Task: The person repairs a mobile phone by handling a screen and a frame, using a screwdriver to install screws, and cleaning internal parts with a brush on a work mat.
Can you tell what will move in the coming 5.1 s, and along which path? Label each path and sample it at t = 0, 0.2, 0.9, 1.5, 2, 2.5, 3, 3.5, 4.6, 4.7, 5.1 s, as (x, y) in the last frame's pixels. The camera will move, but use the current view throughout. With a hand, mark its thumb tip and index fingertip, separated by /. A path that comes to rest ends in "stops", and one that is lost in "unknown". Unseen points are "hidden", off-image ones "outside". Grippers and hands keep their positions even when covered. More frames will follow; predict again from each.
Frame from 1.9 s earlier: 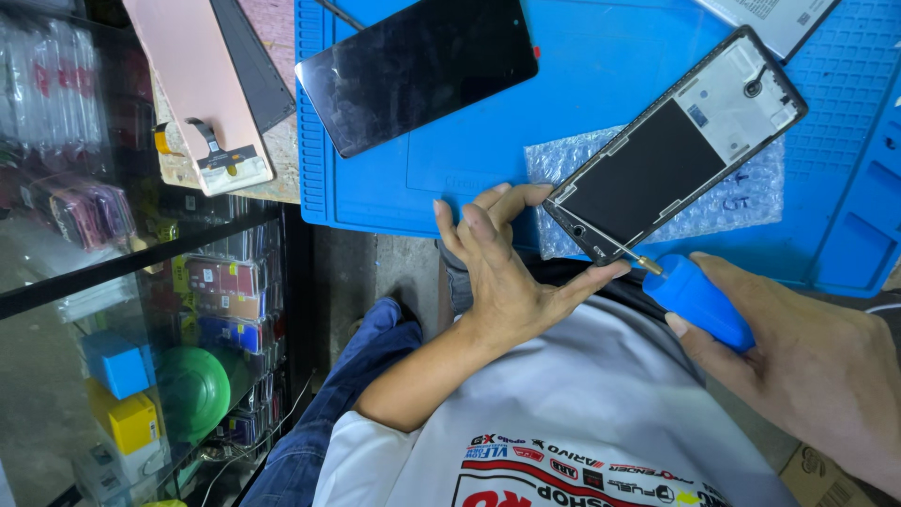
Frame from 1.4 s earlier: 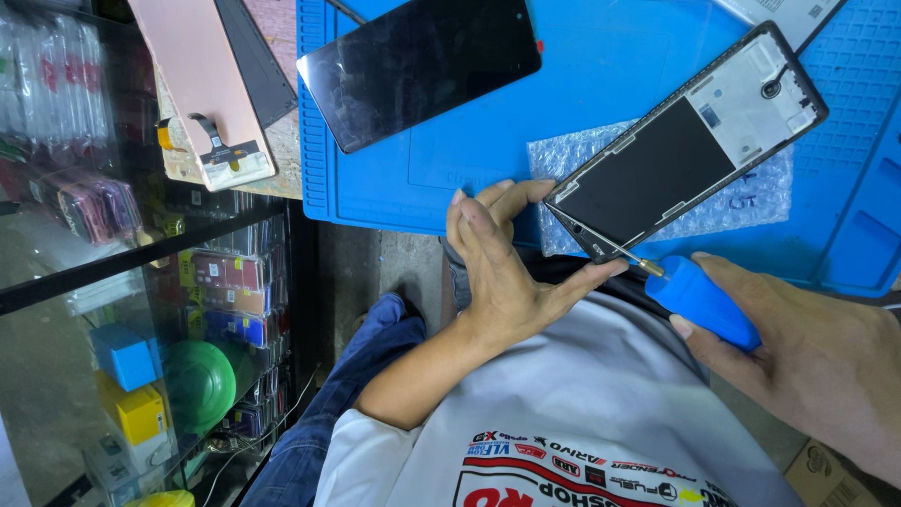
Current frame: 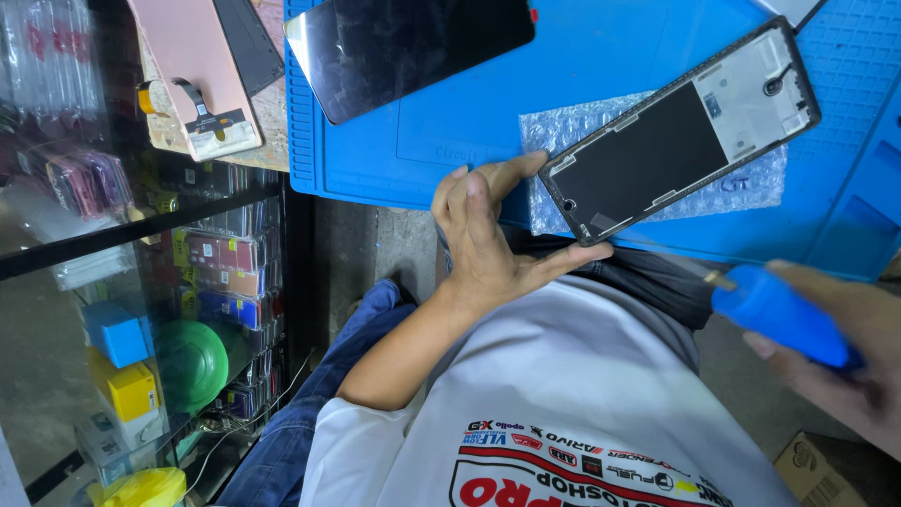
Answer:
black phone frame: (679, 132) (683, 152) (647, 109) (628, 142) (625, 154) (626, 152) (625, 154) (627, 153) stops
blue rotary tool with metal shaft: (779, 315) (821, 272) outside (835, 210) (760, 210) (752, 217) (751, 213) (755, 210) (791, 180) stops
left hand: (608, 246)/(480, 179) (599, 247)/(492, 149) (767, 228)/(729, 120) (605, 235)/(588, 117) (591, 247)/(578, 164) (589, 244)/(575, 165) (589, 248)/(575, 164) (593, 249)/(578, 165) stops
right hand: (754, 335)/(774, 268) (783, 300)/(809, 239) (876, 175)/outside (806, 236)/(845, 138) (737, 244)/(753, 154) (733, 248)/(746, 155) (713, 238)/(749, 178) (722, 232)/(756, 188) (753, 201)/(808, 167) stops

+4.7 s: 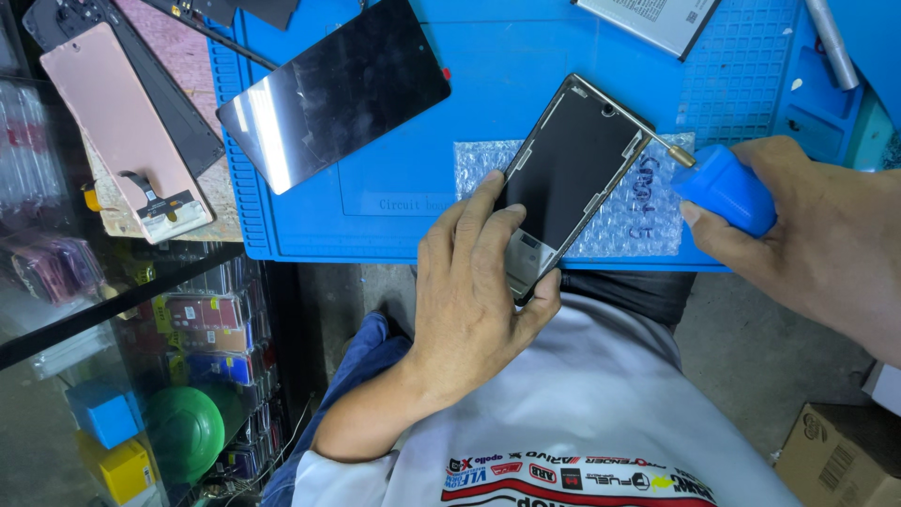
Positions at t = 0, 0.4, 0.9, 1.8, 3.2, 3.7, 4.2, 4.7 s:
blue rotary tool with metal shaft: (724, 190) (729, 190) (741, 205) (782, 242) hidden hidden hidden hidden
white and red toothbrush: hidden hidden hidden hidden hidden (780, 61) (720, 109) (734, 168)
left hand: (548, 274)/(512, 204) (551, 275)/(512, 205) (551, 275)/(509, 202) (543, 271)/(503, 196) (538, 270)/(482, 182) (536, 269)/(465, 187) (535, 274)/(478, 234) (529, 271)/(469, 239)
right hand: (693, 212)/(738, 178) (697, 211)/(744, 177) (709, 226)/(757, 189) (753, 261)/(791, 225) unknown

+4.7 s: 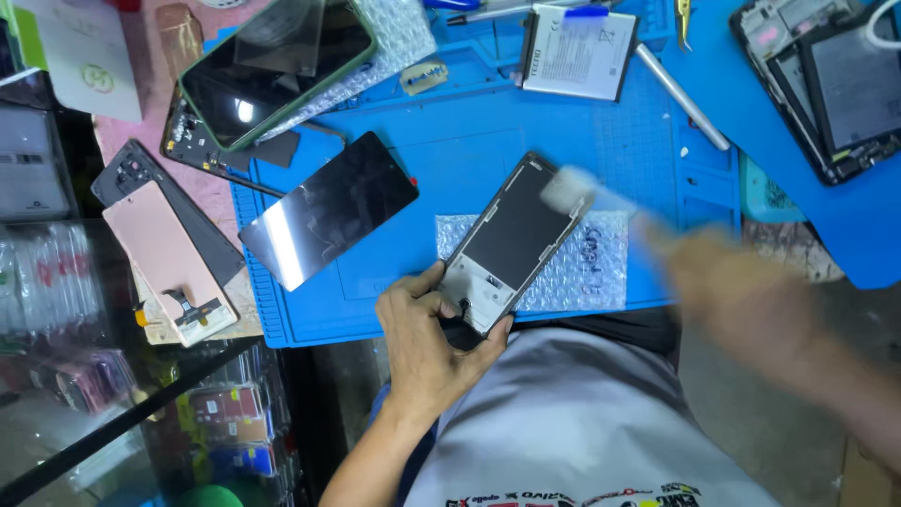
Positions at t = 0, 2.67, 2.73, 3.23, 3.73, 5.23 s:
black phone frame: (512, 245) (547, 149) (547, 149) (547, 149) (547, 149) (539, 244)
white and red toothbrush: (641, 223) (679, 71) (679, 71) (679, 71) (679, 71) (677, 127)
white charging cable: (881, 17) outside outside outside outside (803, 82)
left hand: (505, 322)/(446, 302) outside outside unknown
right hand: (666, 296)/(627, 258) outside outside outside outside (668, 155)/(680, 122)

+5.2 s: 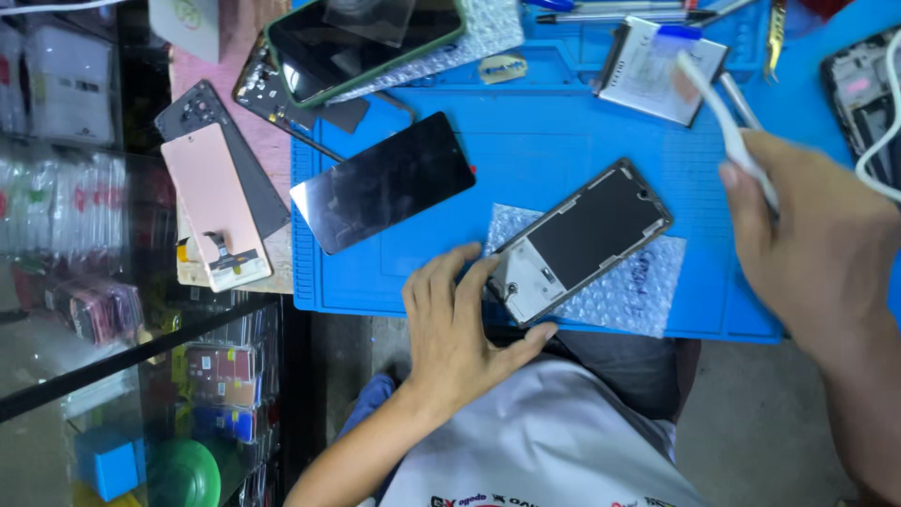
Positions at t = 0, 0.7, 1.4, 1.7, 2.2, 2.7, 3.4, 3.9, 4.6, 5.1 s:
black phone frame: (577, 244) (561, 225) (586, 221) (586, 217) (587, 208) (584, 206) (577, 213) (568, 223) stops
white and red toothbrush: (736, 146) (702, 165) (711, 160) (675, 211) (691, 165) (739, 155) (788, 182) (553, 259) (711, 298) (712, 129)
left hand: (552, 319)/(494, 247) (539, 306)/(424, 259) (598, 281)/(569, 206) (597, 276)/(569, 202) (594, 274)/(565, 199) (590, 272)/(561, 196) (589, 291)/(541, 190) (534, 315)/(395, 284) (524, 305)/(408, 258) (544, 290)/(512, 177)
right hand: (720, 174)/(738, 143) (705, 229)/(664, 187) (717, 224)/(693, 176) (713, 220)/(679, 176) (729, 212)/(700, 172) (746, 229)/(719, 188) (798, 255)/(781, 200) (587, 301)/(553, 263) (764, 311)/(725, 275) (691, 230)/(731, 177)

